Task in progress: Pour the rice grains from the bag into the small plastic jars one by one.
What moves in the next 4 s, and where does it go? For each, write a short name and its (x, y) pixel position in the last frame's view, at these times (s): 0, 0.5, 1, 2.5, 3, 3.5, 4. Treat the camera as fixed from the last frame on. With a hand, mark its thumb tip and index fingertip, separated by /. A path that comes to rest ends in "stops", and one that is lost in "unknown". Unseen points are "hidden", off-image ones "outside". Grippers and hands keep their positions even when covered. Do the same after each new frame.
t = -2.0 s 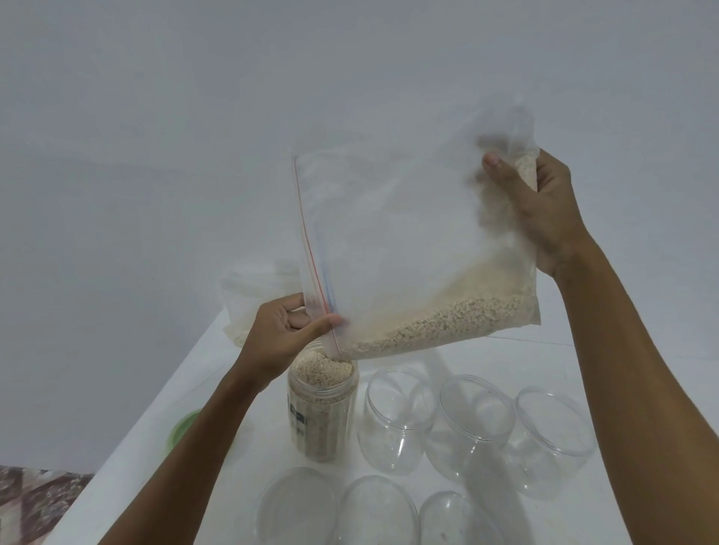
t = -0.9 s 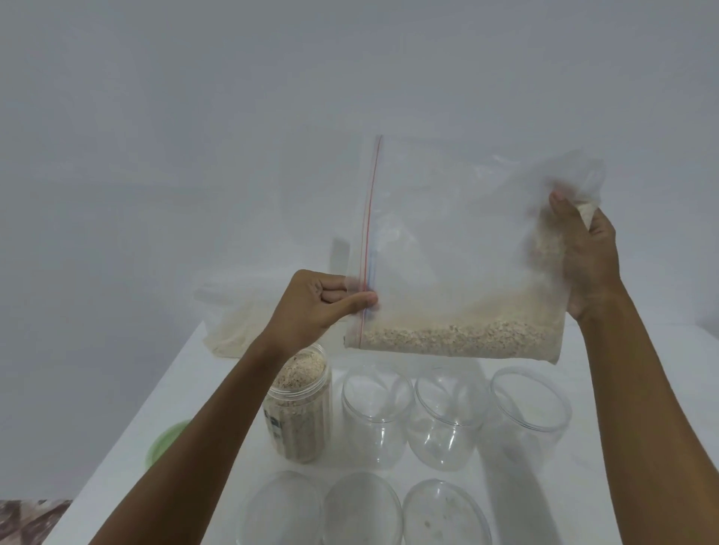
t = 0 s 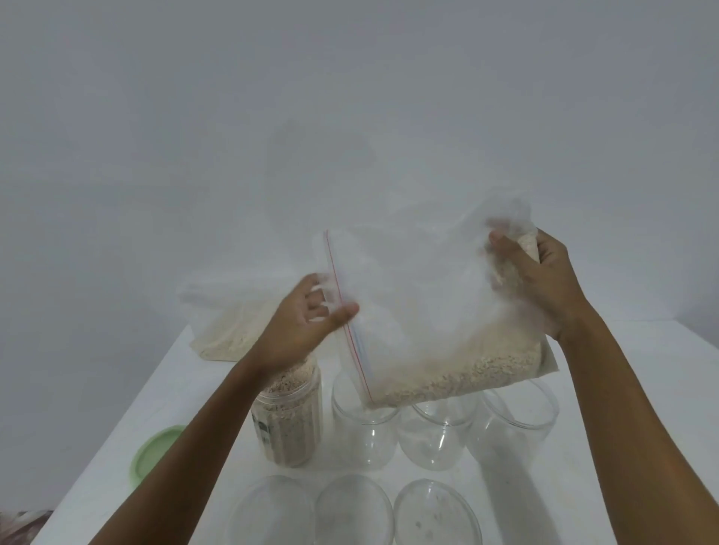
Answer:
clear zip bag of grains with red seal: (433, 309) (420, 312) (411, 316) (400, 299) (379, 291) stops
left hand: (359, 307)/(344, 277) (358, 225)/(337, 198) (437, 194)/(440, 195) (377, 161)/(379, 165) (357, 218)/(340, 210) (341, 252)/(333, 248) (331, 241)/(322, 258)
right hand: (492, 229)/(483, 222) (439, 224)/(430, 216) (421, 242)/(427, 248) (469, 277)/(474, 275) (456, 256)/(468, 255) (456, 226)/(473, 244) (396, 357)/(401, 350)

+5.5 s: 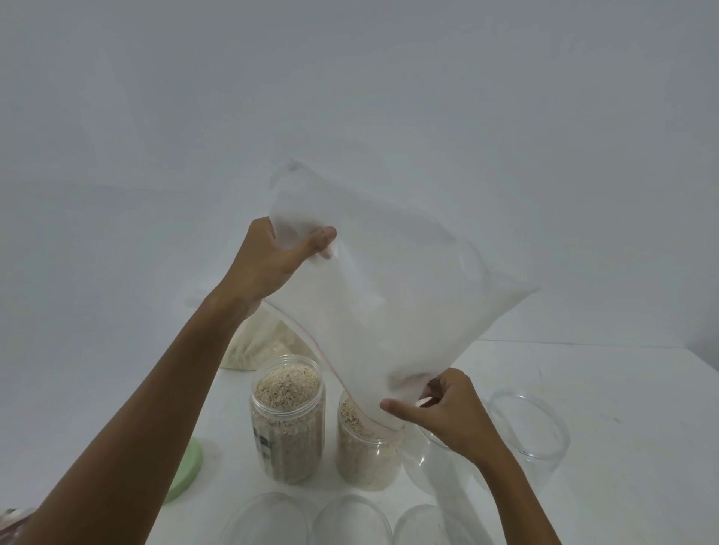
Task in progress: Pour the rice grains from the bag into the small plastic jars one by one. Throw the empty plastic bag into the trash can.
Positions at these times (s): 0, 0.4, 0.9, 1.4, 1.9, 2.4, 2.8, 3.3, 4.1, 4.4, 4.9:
clear zip bag of grains with red seal: (388, 290) (384, 285) (383, 283) (383, 286) (369, 278) (358, 300) (360, 294) (368, 273) (78, 295) outside outside
left hand: (335, 229)/(329, 251) (331, 225)/(326, 247) (326, 223)/(324, 243) (331, 221)/(328, 240) (321, 283)/(309, 238) (307, 310)/(309, 267) (310, 255)/(309, 250) (318, 242)/(341, 241) (66, 277)/(136, 291) outside outside
right hand: (383, 401)/(404, 394) (385, 396)/(415, 404) (386, 389)/(417, 403) (376, 387)/(380, 380) (407, 345)/(396, 335) (444, 311)/(428, 305) (443, 291)/(436, 273) (417, 274)/(431, 260) (85, 285)/(66, 287) outside outside

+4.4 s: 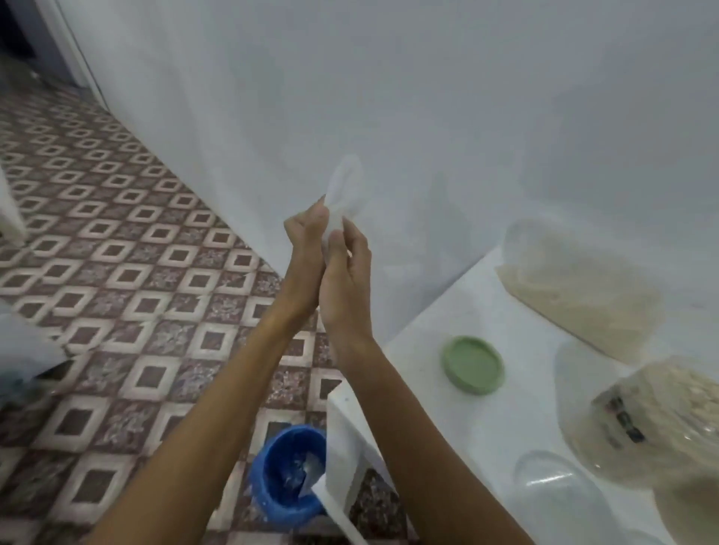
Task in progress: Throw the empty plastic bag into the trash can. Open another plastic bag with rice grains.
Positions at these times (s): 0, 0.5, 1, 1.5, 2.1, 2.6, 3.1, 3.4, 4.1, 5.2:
clear zip bag of grains with red seal: (339, 208) (272, 356) (287, 426) (280, 437) (280, 437) hidden hidden hidden hidden hidden
clear zip bag of grains with blue seal: (579, 290) (579, 290) (579, 290) (579, 290) (579, 290) (579, 290) (579, 290) (579, 290) (600, 289) (615, 285)
left hand: (336, 210)/(354, 221) (265, 352)/(273, 355) (281, 437)/(279, 444) (274, 465)/(270, 463) (257, 310)/(269, 310) (440, 155)/(461, 168) (685, 256)/(695, 257) (640, 284)/(647, 253) (638, 246)/(623, 264) (648, 238)/(653, 212)
right hand: (335, 229)/(327, 215) (260, 371)/(262, 367) (280, 443)/(282, 443) (289, 478)/(300, 470) (287, 315)/(290, 304) (487, 132)/(500, 111) outside outside (687, 260)/(697, 256) (677, 230)/(665, 239)

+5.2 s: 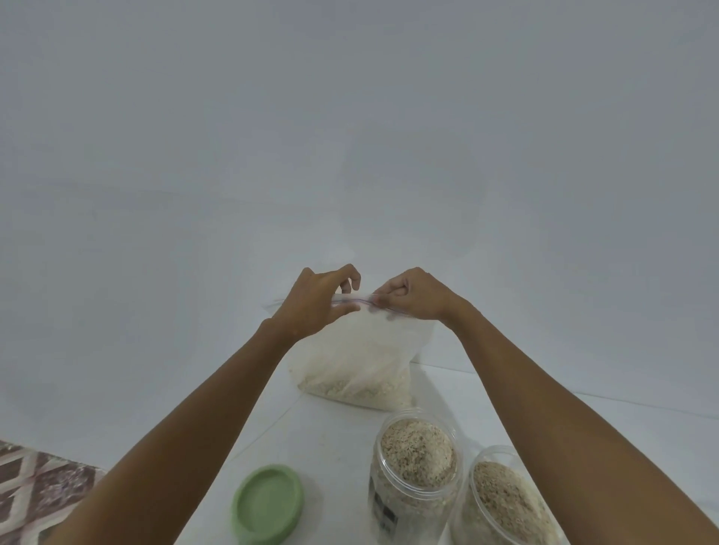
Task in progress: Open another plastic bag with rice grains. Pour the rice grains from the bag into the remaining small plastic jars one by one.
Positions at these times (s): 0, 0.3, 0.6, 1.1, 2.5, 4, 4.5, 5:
clear zip bag of grains with blue seal: (356, 354) (355, 354) (356, 356) (354, 349) (598, 269) outside outside outside
left hand: (361, 307)/(351, 288) (341, 302)/(330, 299) (346, 299)/(345, 300) (347, 369)/(346, 357) outside/(686, 157) outside (700, 405)/(689, 415) (667, 410)/(652, 406)
right hand: (371, 297)/(371, 304) (372, 297)/(384, 309) (367, 303)/(370, 308) (385, 271)/(384, 278) (706, 309)/(601, 287) outside outside outside

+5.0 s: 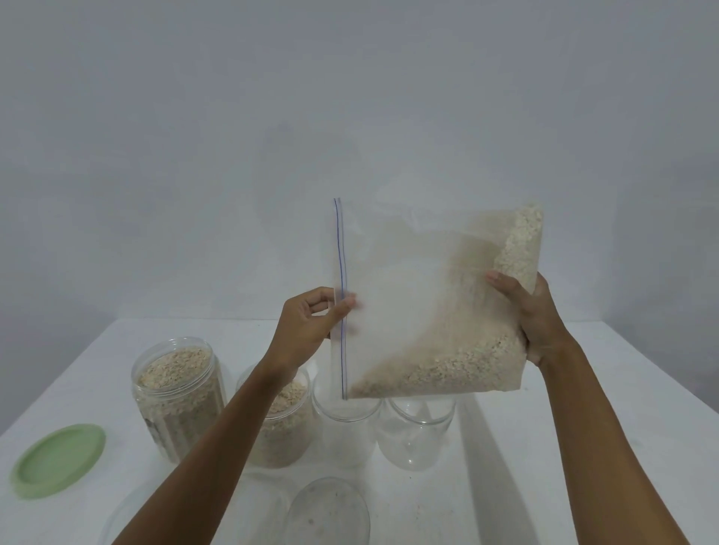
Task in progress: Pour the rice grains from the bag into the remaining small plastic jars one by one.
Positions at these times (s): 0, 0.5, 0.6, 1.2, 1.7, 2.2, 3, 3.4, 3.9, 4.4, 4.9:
clear zip bag of grains with blue seal: (433, 303) (416, 309) (413, 310) (402, 315) (396, 318) (390, 315) (379, 312) (378, 306) (381, 295) (387, 292) (383, 297)
left hand: (352, 298)/(353, 300) (348, 300)/(354, 308) (348, 302)/(353, 307) (337, 307)/(342, 312) (332, 307)/(337, 309) (328, 308)/(333, 311) (312, 302)/(322, 312) (313, 303)/(321, 313) (316, 302)/(324, 307) (323, 312)/(330, 313) (322, 312)/(320, 327)
right hand: (492, 276)/(479, 258) (465, 277)/(466, 260) (458, 279)/(463, 262) (448, 282)/(449, 262) (438, 278)/(442, 253) (428, 271)/(433, 244) (415, 257)/(423, 226) (413, 249)/(421, 217) (418, 239)/(424, 207) (428, 237)/(430, 201) (420, 241)/(420, 211)

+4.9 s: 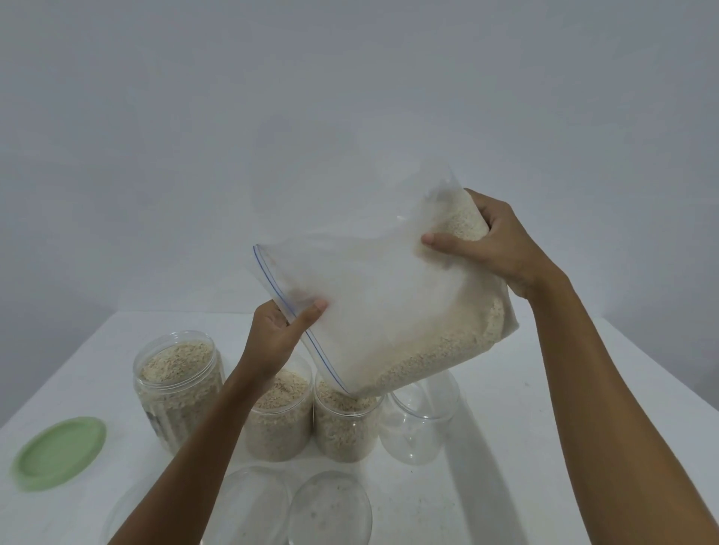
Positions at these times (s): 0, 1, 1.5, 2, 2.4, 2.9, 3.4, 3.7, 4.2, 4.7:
clear zip bag of grains with blue seal: (388, 292) (394, 293) (409, 294) (423, 298) (424, 292) (408, 280) (401, 277) (401, 280) (414, 296) (442, 293)
left hand: (325, 306)/(323, 322) (414, 208)/(385, 199) (448, 180)/(439, 202) (471, 190)/(456, 214) (454, 178)/(446, 203) (426, 160)/(414, 191) (411, 155)/(407, 182) (413, 160)/(407, 187) (382, 244)/(362, 248) (435, 219)/(413, 237)
right hand: (426, 235)/(426, 205) (423, 237)/(427, 207) (453, 246)/(458, 223) (547, 338)/(519, 329) (513, 323)/(497, 316) (505, 281)/(504, 289) (504, 267)/(508, 278) (505, 270)/(507, 282) (511, 288)/(508, 294) (524, 307)/(506, 303)

